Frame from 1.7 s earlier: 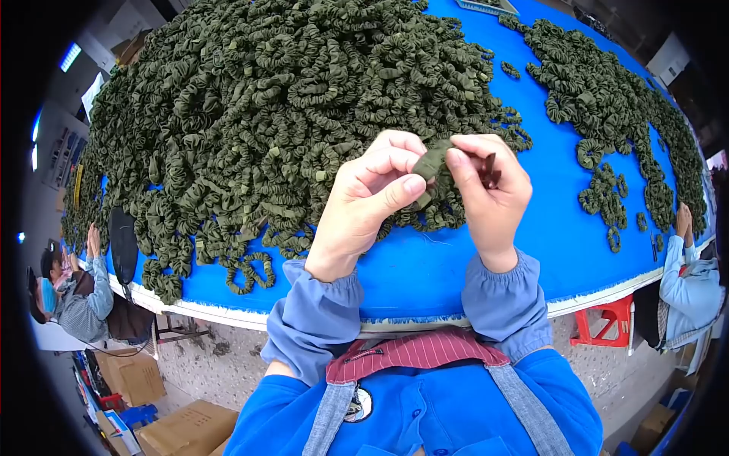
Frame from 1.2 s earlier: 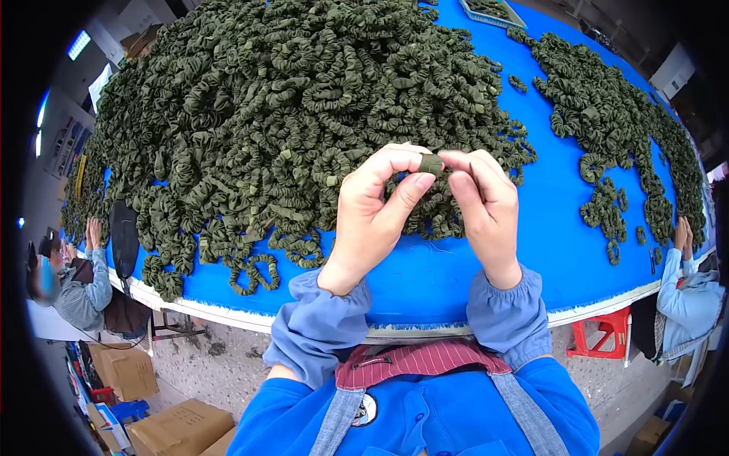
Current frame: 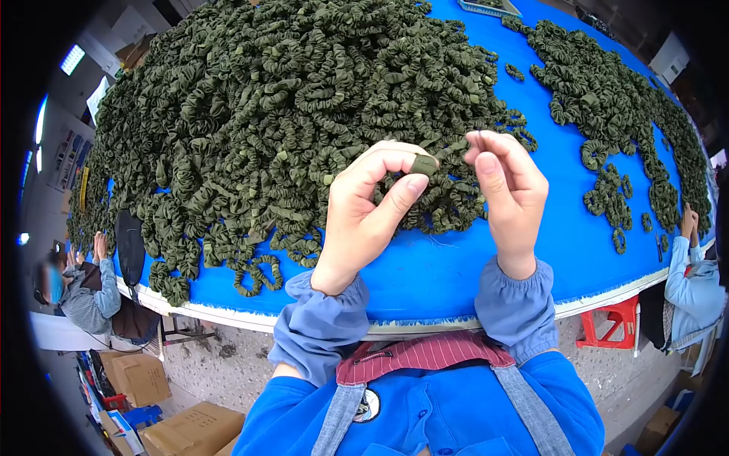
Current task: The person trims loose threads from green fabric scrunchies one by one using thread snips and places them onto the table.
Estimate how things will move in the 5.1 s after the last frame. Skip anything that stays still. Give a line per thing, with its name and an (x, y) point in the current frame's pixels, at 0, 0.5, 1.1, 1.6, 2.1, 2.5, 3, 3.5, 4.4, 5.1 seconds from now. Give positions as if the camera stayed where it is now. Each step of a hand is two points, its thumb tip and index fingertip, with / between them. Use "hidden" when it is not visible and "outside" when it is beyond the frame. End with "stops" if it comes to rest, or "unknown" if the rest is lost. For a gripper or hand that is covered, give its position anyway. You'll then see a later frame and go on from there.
thread snips: (482, 148) (491, 173) (461, 160) (477, 178) (470, 174) (470, 163) (624, 177) (529, 134) (492, 157) (465, 175)
green fabric scrunchie: (423, 168) (434, 165) (429, 171) (421, 152) (421, 153) (426, 153) (519, 193) (604, 244) stops
green fabric scrunchie: hidden hidden hidden hidden hidden hidden hidden (379, 133) (429, 172) (429, 168)
left hand: (427, 187)/(425, 177) (427, 183)/(427, 168) (432, 180)/(439, 174) (421, 170)/(428, 156) (419, 168)/(422, 154) (427, 174)/(429, 160) (395, 170)/(385, 166) (393, 150)/(389, 142) (416, 175)/(426, 166) (431, 180)/(434, 162)
right hand: (461, 163)/(462, 143) (449, 172)/(458, 151) (435, 169)/(440, 161) (443, 183)/(454, 155) (438, 184)/(449, 151) (440, 185)/(452, 157) (609, 155)/(622, 154) (515, 131)/(514, 120) (470, 152)/(472, 126) (434, 182)/(432, 174)

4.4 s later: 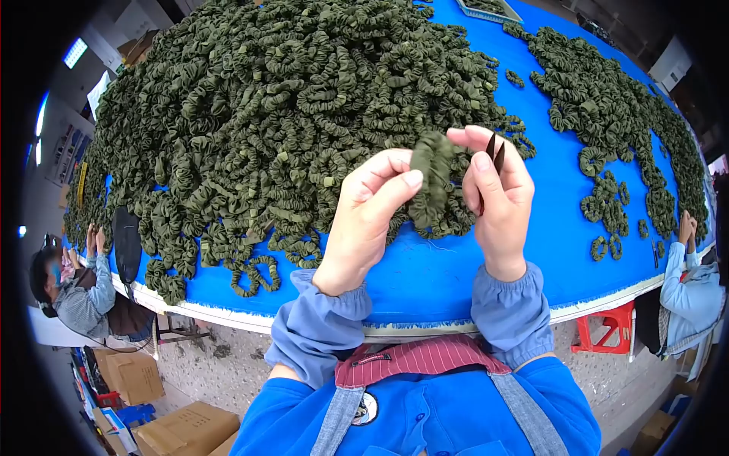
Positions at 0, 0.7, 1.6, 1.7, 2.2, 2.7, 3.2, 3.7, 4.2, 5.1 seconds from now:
thread snips: (492, 163) (465, 180) (451, 177) (450, 177) (446, 165) (438, 167) (456, 164) (467, 162) (471, 160) (463, 166)
green fabric scrunchie: (431, 177) (434, 173) (428, 165) (427, 166) (427, 158) (428, 162) (430, 168) (432, 159) (435, 167) (440, 168)
left hand: (417, 179)/(428, 171) (433, 185)/(436, 167) (426, 184)/(432, 161) (427, 185)/(433, 161) (421, 169)/(424, 153) (424, 179)/(420, 169) (432, 187)/(431, 170) (429, 178)/(430, 169) (428, 175)/(435, 173) (433, 179)/(438, 169)
right hand: (470, 158)/(473, 132) (434, 187)/(433, 179) (438, 187)/(449, 155) (439, 186)/(450, 154) (444, 177)/(448, 153) (443, 177)/(443, 157) (437, 180)/(437, 154) (439, 170)/(442, 149) (452, 155)/(454, 143) (448, 178)/(450, 152)

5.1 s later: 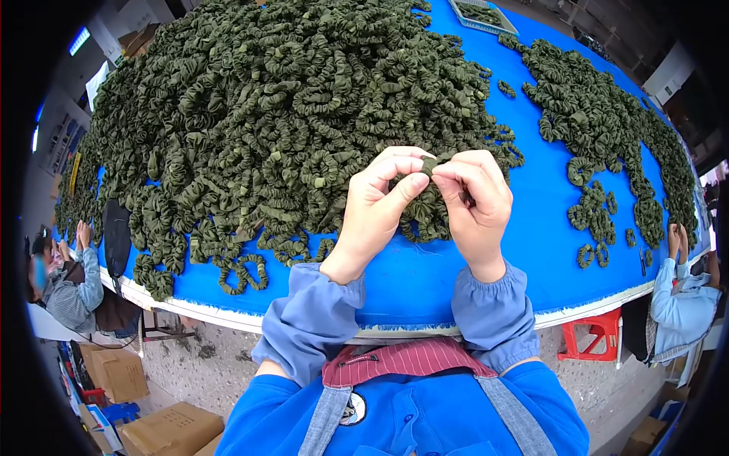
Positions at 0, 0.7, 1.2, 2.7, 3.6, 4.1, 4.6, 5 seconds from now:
thread snips: (451, 169) (438, 169) (436, 168) hidden (464, 129) (470, 133) (424, 142) (433, 126)
green fabric scrunchie: (429, 169) (414, 161) (418, 163) hidden (567, 232) stops
green fabric scrunchie: hidden hidden hidden hidden (437, 127) (428, 126) (403, 126) (393, 114)
left hand: (422, 181)/(428, 171) (408, 171)/(412, 160) (413, 175)/(417, 164) (395, 172)/(390, 161) (426, 154)/(434, 143) (412, 135)/(419, 123) (397, 127)/(408, 115) (392, 125)/(398, 112)
right hand: (436, 180)/(439, 155) (427, 183)/(431, 153) (432, 181)/(432, 157) (575, 206)/(583, 199) (442, 135)/(447, 117) (440, 132)/(445, 119) (403, 149)/(401, 140) (421, 144)/(423, 119)

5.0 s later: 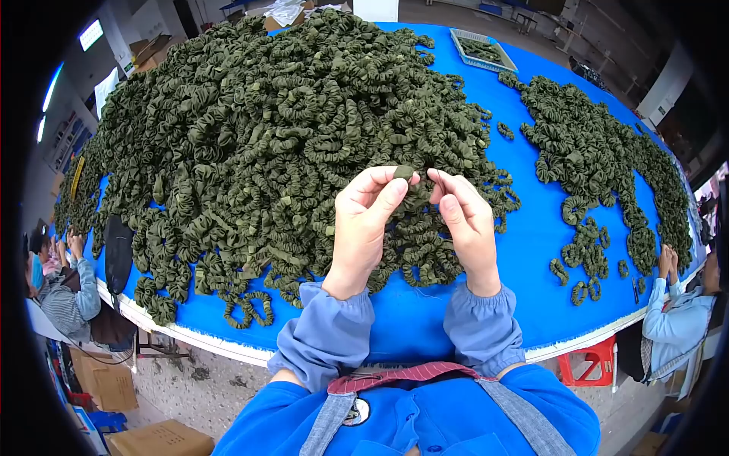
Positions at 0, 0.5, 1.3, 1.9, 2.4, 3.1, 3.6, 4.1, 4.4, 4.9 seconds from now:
thread snips: (439, 185) (441, 189) (442, 187) (463, 190) (485, 191) (453, 184) (458, 207) (498, 214) (520, 218) (457, 187)
green fabric scrunchie: (403, 176) (424, 184) (426, 184) (432, 185) (442, 198) (420, 179) (441, 187) hidden hidden hidden
green fabric scrunchie: hidden hidden hidden hidden hidden hidden hidden (322, 147) (325, 160) (412, 175)
left hand: (403, 186)/(408, 173) (422, 196)/(424, 186) (423, 194)/(426, 187) (420, 192)/(425, 180) (424, 203)/(427, 205) (417, 190)/(422, 183) (405, 179)/(409, 173) (329, 179)/(317, 160) (316, 172)/(297, 153) (405, 189)/(389, 164)
right hand: (427, 202)/(429, 177) (435, 203)/(441, 179) (441, 199)/(444, 181) (442, 196)/(444, 176) (461, 187)/(465, 177) (436, 194)/(445, 176) (437, 208)/(445, 184) (585, 238)/(590, 235) (502, 210)/(503, 200) (435, 192)/(445, 166)

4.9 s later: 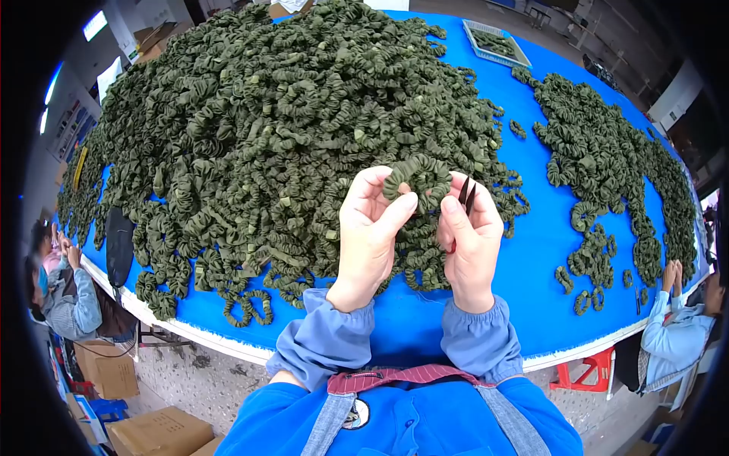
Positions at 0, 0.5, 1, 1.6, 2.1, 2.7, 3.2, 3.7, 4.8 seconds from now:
thread snips: (466, 198) (488, 199) (483, 195) (448, 201) (439, 200) (450, 200) (478, 200) (418, 265) (466, 199)
green fabric scrunchie: (418, 184) (442, 191) (440, 189) (404, 180) (417, 187) (427, 193) (445, 209) (415, 201) (424, 201)
left hand: (410, 200)/(394, 172) (418, 204)/(422, 196) (413, 206)/(423, 195) (401, 194)/(410, 181) (418, 204)/(413, 194) (424, 208)/(424, 198) (424, 223)/(428, 209) (415, 209)/(420, 199) (423, 218)/(427, 209)
right hand: (442, 204)/(454, 174) (468, 199)/(472, 175) (464, 195)/(469, 175) (439, 210)/(445, 186) (432, 214)/(446, 190) (440, 214)/(447, 194) (458, 212)/(453, 201) (412, 242)/(417, 230) (452, 215)/(460, 194)

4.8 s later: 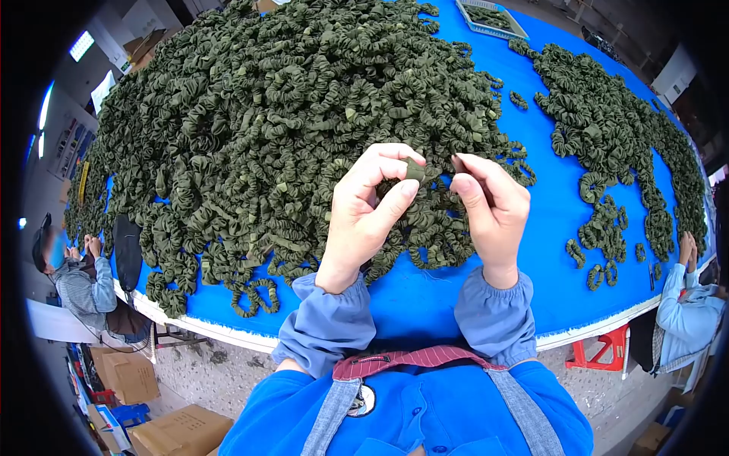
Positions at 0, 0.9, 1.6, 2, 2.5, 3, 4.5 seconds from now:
thread snips: (460, 168) (428, 184) hidden hidden (532, 138) (464, 148) (486, 155)
green fabric scrunchie: (415, 172) (413, 183) (508, 163) hidden hidden hidden hidden
green fabric scrunchie: hidden hidden hidden hidden hidden (391, 128) (442, 182)
left hand: (415, 190)/(419, 180) (417, 201)/(413, 192) (409, 168)/(406, 158) (370, 155)/(364, 148) (375, 154)/(369, 141) (365, 156)/(352, 140) (424, 198)/(429, 191)
right hand: (448, 185)/(454, 163) (433, 195)/(438, 175) (523, 164)/(529, 151) (613, 199)/(617, 201) (514, 134)/(512, 128) (445, 155)/(443, 142) (458, 164)/(457, 149)

